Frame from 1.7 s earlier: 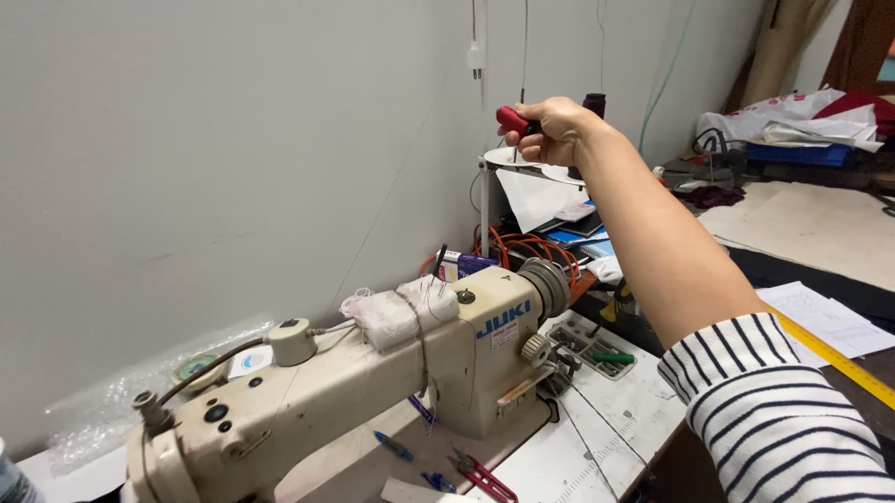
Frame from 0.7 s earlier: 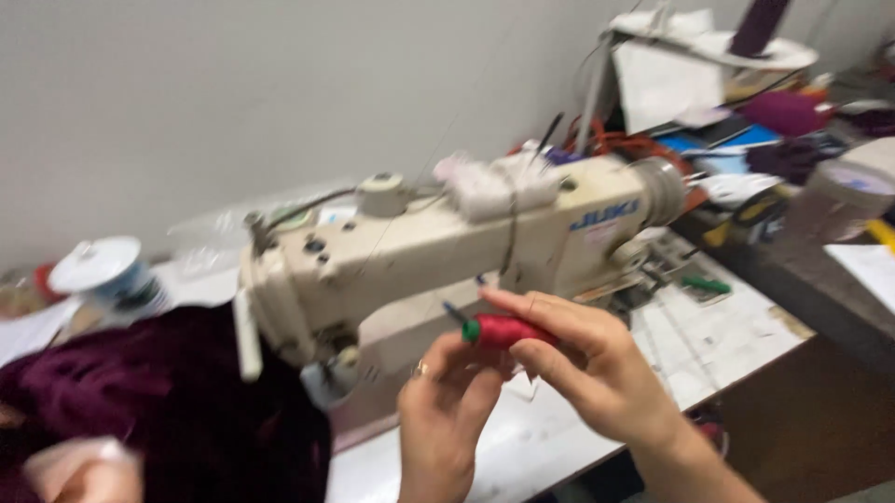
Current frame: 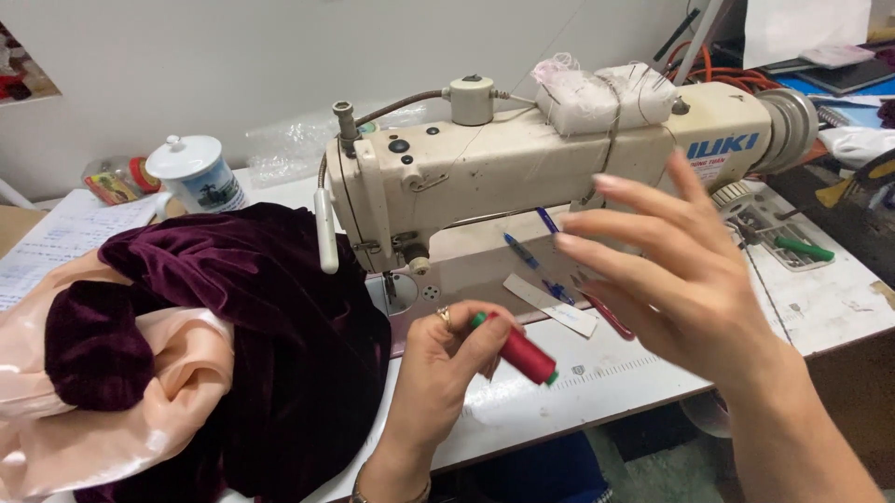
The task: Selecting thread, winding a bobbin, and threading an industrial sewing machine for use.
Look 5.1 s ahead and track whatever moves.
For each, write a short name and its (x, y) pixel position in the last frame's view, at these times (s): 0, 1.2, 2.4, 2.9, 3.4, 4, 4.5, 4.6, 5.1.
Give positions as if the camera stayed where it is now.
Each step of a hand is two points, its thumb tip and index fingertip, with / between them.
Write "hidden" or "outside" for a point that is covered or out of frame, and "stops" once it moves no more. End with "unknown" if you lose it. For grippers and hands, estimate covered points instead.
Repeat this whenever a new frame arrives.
red thread spool with green core: (517, 349) (485, 366) (463, 326) (495, 369) (445, 340) (450, 349) (484, 388) (462, 354) (477, 383)
left hand: (504, 319)/(519, 336) (475, 353)/(473, 350) (459, 330)/(453, 329) (486, 358)/(478, 355) (447, 348)/(437, 344) (448, 357)/(441, 349) (470, 368)/(466, 364) (455, 348)/(451, 346) (466, 375)/(455, 369)
right hand: (587, 274)/(571, 242) (523, 323)/(520, 320) (518, 360)/(513, 369) (522, 314)/(519, 316) (490, 374)/(495, 381) (504, 377)/(505, 383) (515, 319)/(510, 318) (522, 360)/(512, 363) (524, 334)/(512, 329)

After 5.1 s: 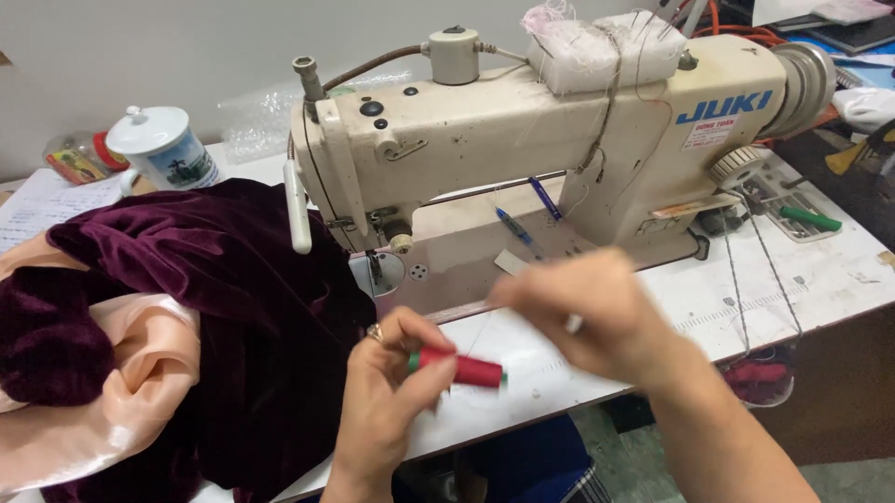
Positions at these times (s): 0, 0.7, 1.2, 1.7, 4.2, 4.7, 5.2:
red thread spool with green core: (459, 369) (444, 370) (464, 346) (439, 320) hidden hidden hidden
left hand: (448, 361)/(436, 354) (428, 350)/(430, 344) (455, 340)/(448, 338) (439, 324)/(432, 322) unknown
right hand: (508, 317)/(495, 312) (521, 310)/(494, 311) (503, 321)/(491, 326) (480, 359)/(485, 366) (513, 260)/(516, 270) (486, 247)/(479, 257) (476, 244)/(459, 253)

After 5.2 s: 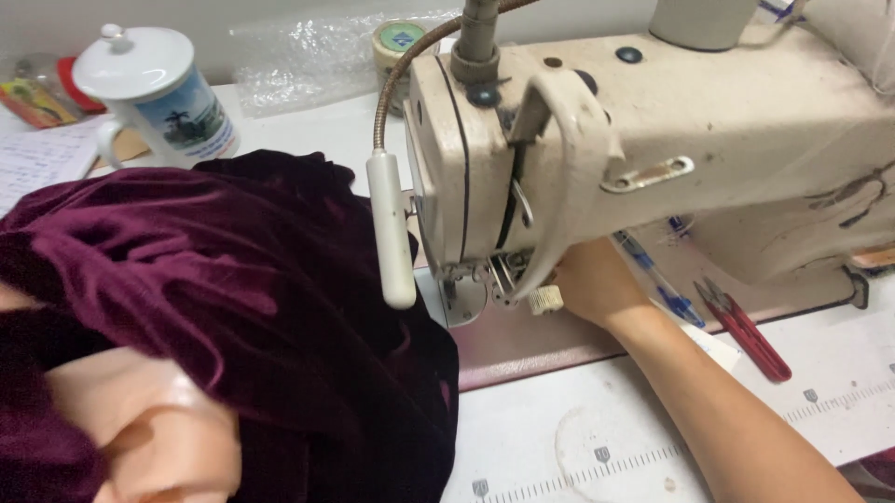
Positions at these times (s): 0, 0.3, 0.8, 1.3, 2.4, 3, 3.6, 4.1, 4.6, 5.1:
red thread spool with green core: hidden (550, 260) outside (721, 499) (717, 488) (752, 397) outside (863, 491) (867, 446) (771, 485)
metal bobbin case: hidden hidden outside outside (715, 493) (688, 468) (647, 368) (706, 406) stops
small bobbin of red thread: hidden hidden hidden hidden hidden (748, 345) (825, 389) (823, 476) outside (744, 475)
left hand: (27, 357)/(26, 327) (53, 422)/(31, 441) outside outside/(704, 475) outside/(711, 453) (669, 470)/(662, 429) (648, 377)/(633, 330) outside/(891, 492) outside/(798, 480) (745, 499)/(751, 458)
right hand: (566, 263)/(538, 269) (557, 275)/(554, 283) (657, 425)/outside (686, 442)/(645, 484) (680, 455)/(676, 486) (780, 345)/(740, 338) (811, 413)/(797, 389) (793, 474)/(764, 492) (776, 433)/(775, 452) (706, 480)/(705, 493)

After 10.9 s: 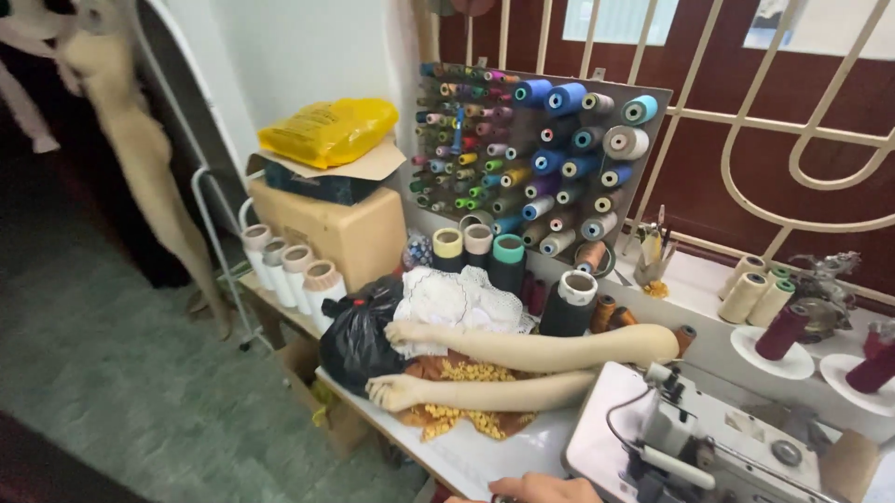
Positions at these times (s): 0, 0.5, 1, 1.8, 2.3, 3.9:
red thread spool with green core: hidden (517, 361) (507, 364) (527, 287) (518, 260) (467, 151)
right hand: outside/(487, 486) (488, 352)/(490, 340) (509, 346)/(503, 348) (526, 287)/(530, 282) (515, 258)/(522, 257) (484, 223)/(487, 221)

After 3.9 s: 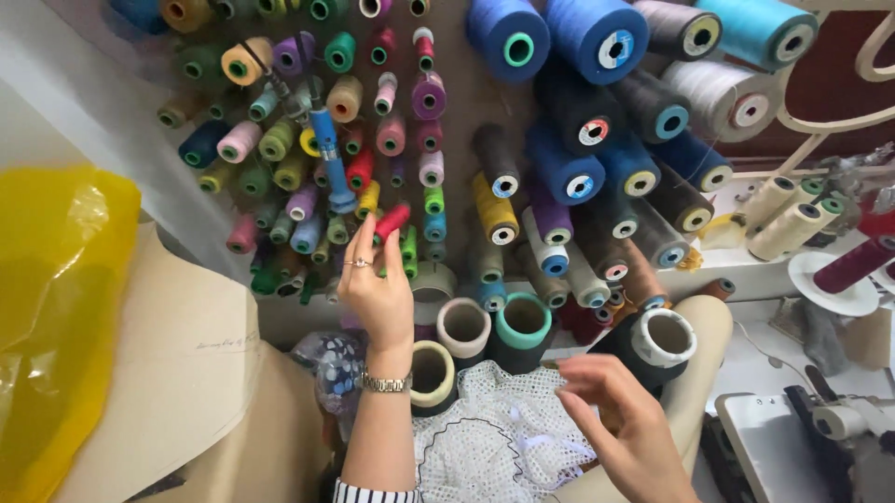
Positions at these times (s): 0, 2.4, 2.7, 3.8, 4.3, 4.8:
left hand: (391, 236)/(371, 217) outside unknown

